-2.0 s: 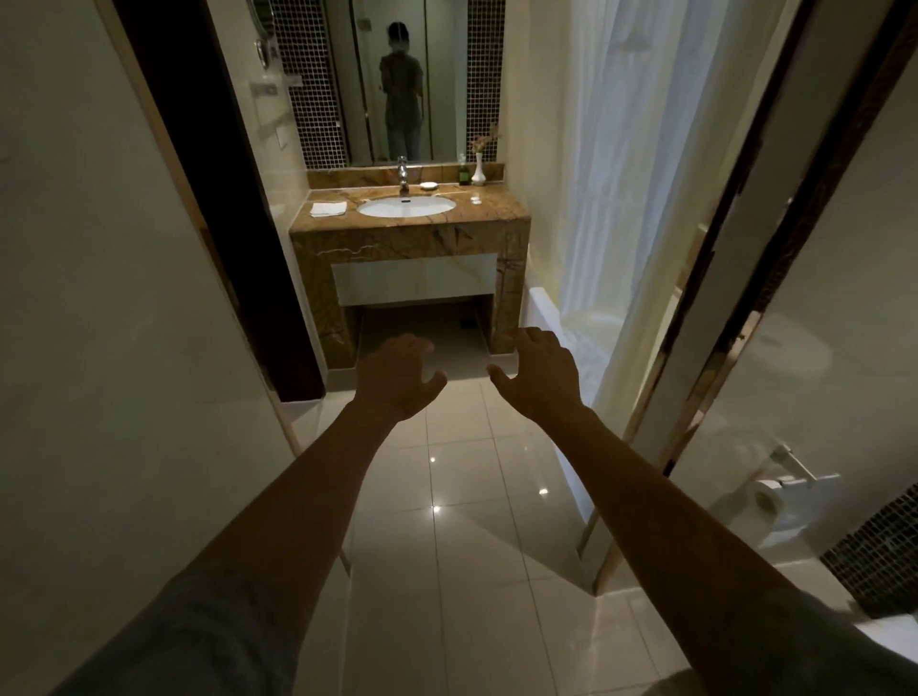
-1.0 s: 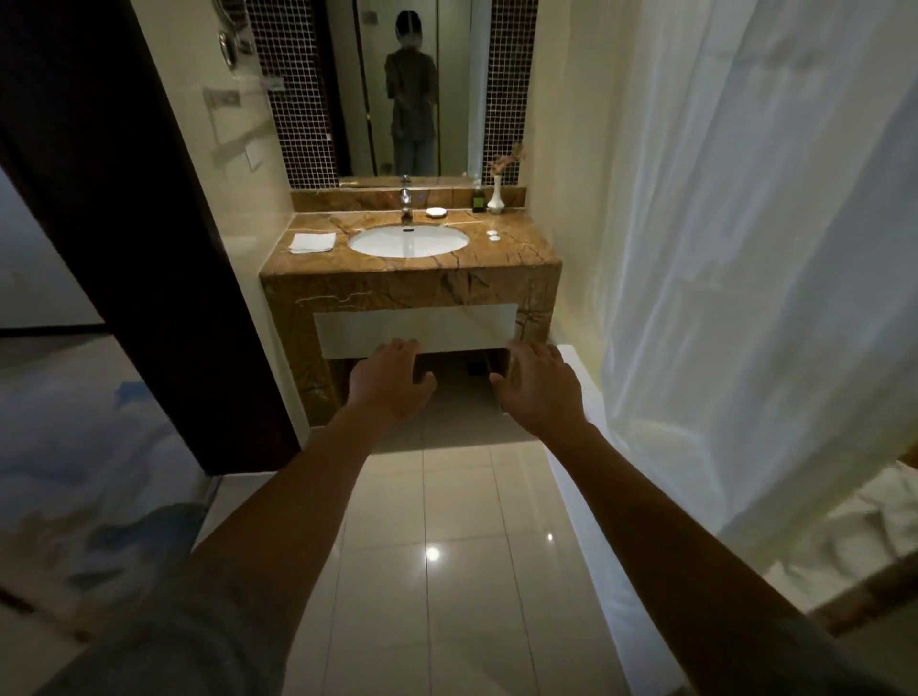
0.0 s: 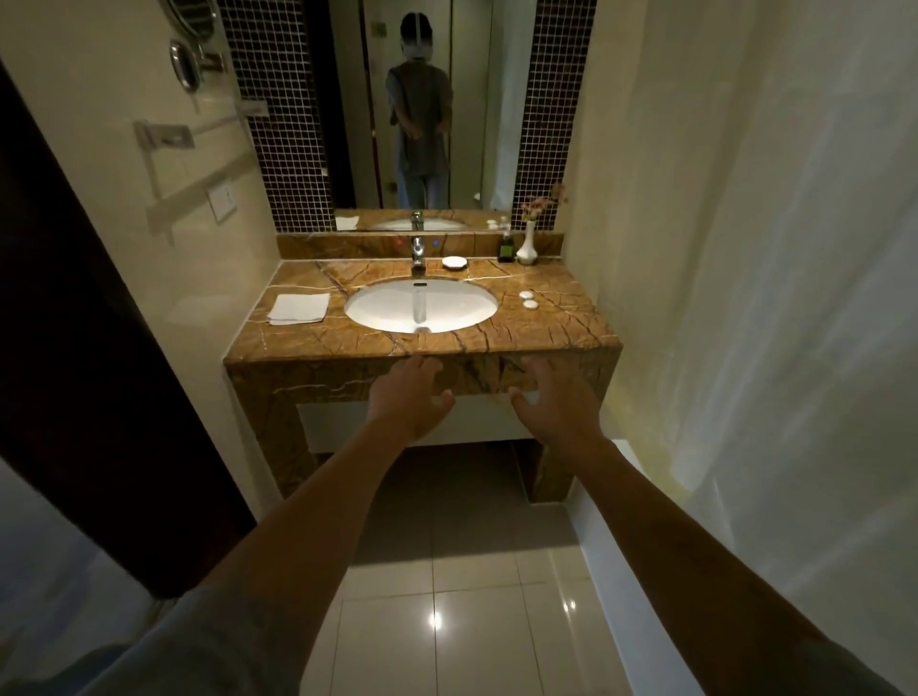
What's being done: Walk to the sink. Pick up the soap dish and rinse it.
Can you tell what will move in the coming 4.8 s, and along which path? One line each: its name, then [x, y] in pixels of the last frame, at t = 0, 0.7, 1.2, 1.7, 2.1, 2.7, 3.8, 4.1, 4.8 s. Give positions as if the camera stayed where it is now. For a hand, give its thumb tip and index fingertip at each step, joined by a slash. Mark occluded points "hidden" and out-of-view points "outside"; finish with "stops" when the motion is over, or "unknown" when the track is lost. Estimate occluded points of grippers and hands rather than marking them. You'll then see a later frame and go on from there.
white ceramic soap dish: [455, 263] [455, 263] [455, 263] [455, 263] [455, 263] [455, 263] [452, 261] [446, 267] [424, 303]
left hand: [452, 388]/[439, 362] [444, 294]/[435, 281] [430, 270]/[422, 262] [417, 250]/[412, 244] [431, 251]/[426, 245] [448, 262]/[446, 261] [445, 267]/[447, 273] [439, 274]/[442, 282] [416, 316]/[423, 316]
right hand: [508, 386]/[522, 360] [497, 296]/[504, 279] [467, 275]/[473, 262] [454, 258]/[461, 248] [459, 255]/[465, 248] [462, 267]/[464, 262] [460, 269]/[458, 272] [455, 278]/[453, 278] [435, 314]/[435, 311]

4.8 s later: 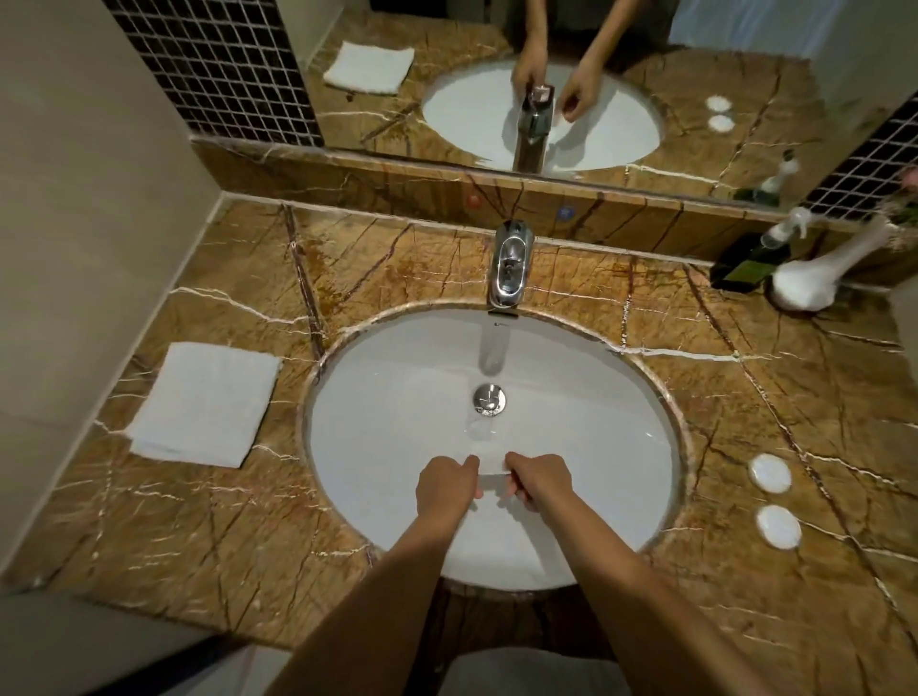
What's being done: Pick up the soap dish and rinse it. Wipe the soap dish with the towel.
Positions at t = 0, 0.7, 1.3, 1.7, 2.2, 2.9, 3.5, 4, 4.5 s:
white ceramic soap dish: [491, 449] [482, 445] [302, 381] [180, 413] [130, 432] [98, 467] [191, 418] [415, 363] [459, 366]
small white towel: [204, 403] [204, 403] [204, 403] [204, 403] [212, 403] [156, 420] [264, 366] [441, 360] [475, 386]
left hand: [467, 460]/[478, 493] [460, 459]/[469, 489] [287, 401]/[304, 400] [178, 434]/[191, 428] [126, 462]/[127, 451] [91, 500]/[95, 496] [164, 435]/[173, 426] [398, 362]/[422, 358] [424, 363]/[439, 354]
right hand: [511, 469]/[512, 486] [504, 465]/[503, 479] [339, 393]/[340, 410] [215, 401]/[236, 424] [212, 378]/[234, 356] [166, 450]/[158, 413] [268, 387]/[261, 337] [451, 389]/[437, 340] [479, 407]/[460, 381]

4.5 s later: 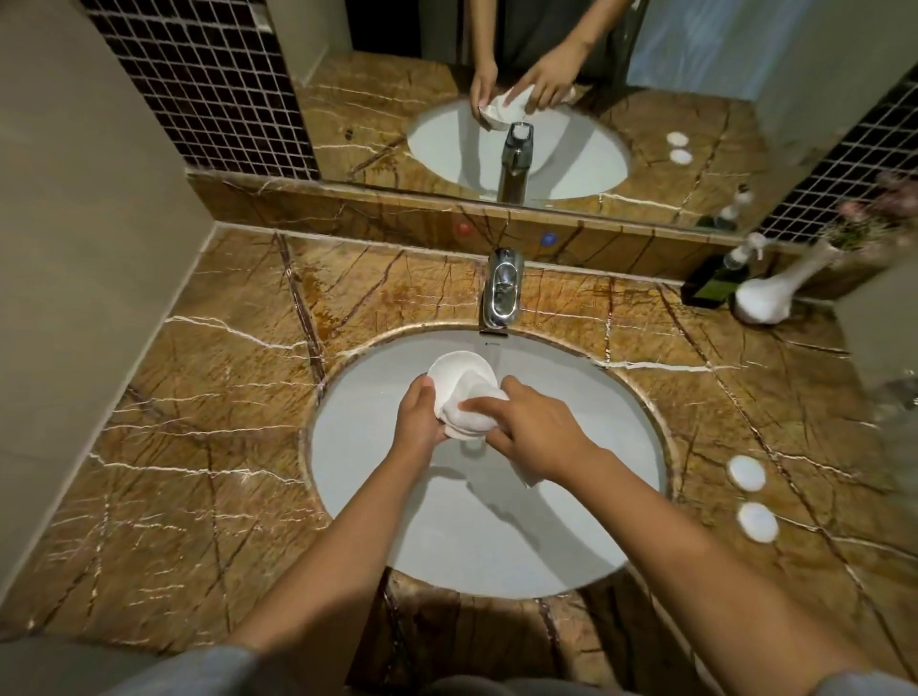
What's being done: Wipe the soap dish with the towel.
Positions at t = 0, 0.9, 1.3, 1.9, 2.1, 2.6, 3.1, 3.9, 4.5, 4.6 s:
white ceramic soap dish: [459, 385] [466, 394] [468, 391] [466, 388] [464, 380] [486, 395] [502, 429] [492, 441] [485, 388] [482, 390]
small white towel: [476, 403] [481, 388] [483, 386] [500, 380] [489, 406] [551, 429] [561, 415] [567, 435] [537, 379] [527, 383]
left hand: [426, 383]/[438, 375] [444, 392]/[463, 390] [443, 384]/[458, 381] [435, 377]/[451, 376] [432, 373]/[443, 371] [478, 397]/[473, 379] [494, 418]/[487, 408] [493, 419]/[480, 413] [475, 393]/[463, 390] [478, 395]/[471, 390]
right hand: [482, 423]/[463, 399] [491, 405]/[474, 376] [496, 401]/[479, 377] [508, 398]/[494, 365] [495, 421]/[479, 396] [530, 414]/[526, 418] [549, 400]/[547, 407] [540, 424]/[540, 435] [541, 386]/[535, 348] [530, 398]/[524, 353]

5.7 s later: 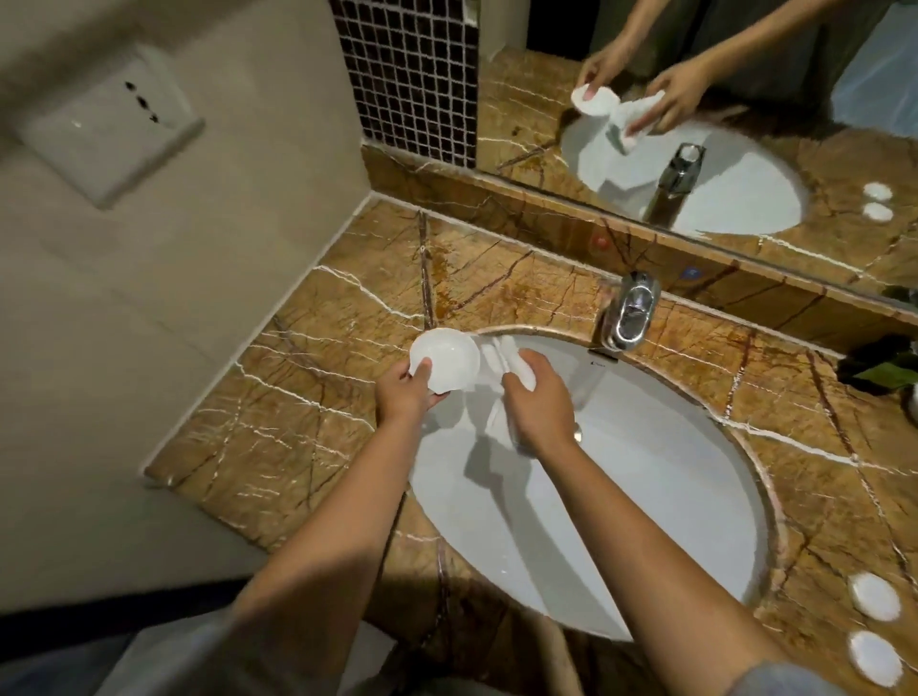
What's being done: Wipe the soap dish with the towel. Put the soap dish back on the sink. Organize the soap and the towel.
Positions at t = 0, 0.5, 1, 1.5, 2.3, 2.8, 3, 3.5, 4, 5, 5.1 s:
white ceramic soap dish: [445, 360] [298, 342] [389, 376] [610, 417] [716, 346] stops
small white towel: [509, 370] [348, 387] [337, 386] stops
round white soap: [875, 597] [875, 597] [875, 597] [875, 597] [875, 597] [875, 597] [875, 597] [875, 597] [886, 604] [723, 363] [707, 357]
round white soap: [875, 657] [875, 657] [875, 657] [875, 657] [875, 657] [875, 657] [875, 657] [875, 657] [863, 647] [789, 385] [765, 354]
left hand: [431, 364]/[419, 361] [279, 356]/[271, 354] [366, 366]/[361, 361] [607, 393]/[603, 393] [609, 387]/[601, 395] [618, 393]/[605, 394] [620, 392]/[606, 394] [704, 410]/[693, 410] [885, 600]/[903, 589] [715, 374]/[707, 349] [700, 369]/[692, 342]
right hand: [509, 372]/[518, 348] [325, 378]/[349, 352] [433, 337]/[434, 343] [634, 424]/[638, 426] [723, 364]/[728, 374] [723, 360]/[732, 369] [723, 361]/[732, 369] [793, 422]/[798, 422] [859, 637]/[900, 646] [766, 388]/[798, 377] [744, 361]/[770, 343]

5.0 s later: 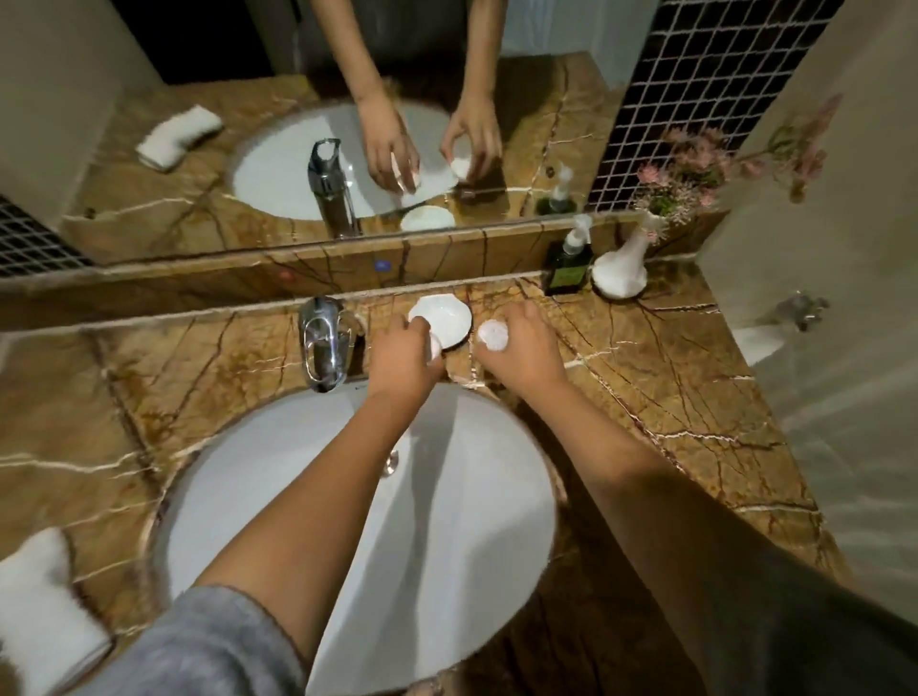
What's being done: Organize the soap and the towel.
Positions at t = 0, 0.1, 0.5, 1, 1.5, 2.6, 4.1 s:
small white towel: [43, 610] [43, 610] [43, 610] [43, 610] [43, 610] [43, 610] [11, 538]
round white soap: [432, 346] [419, 348] [409, 350] [443, 316] [448, 317] [435, 317] [435, 317]
round white soap: [493, 334] [466, 316] [437, 320] hidden hidden [439, 324] [439, 324]
left hand: [435, 357]/[422, 335] [423, 358]/[408, 335] [411, 357]/[398, 335] [428, 324]/[432, 302] [435, 327]/[439, 300] [216, 542]/[226, 509] outside
right hand: [476, 348]/[500, 321] [452, 332]/[469, 301] [430, 335]/[437, 306] [478, 311]/[473, 288] [483, 322]/[470, 297] [285, 518]/[280, 498] [3, 514]/outside

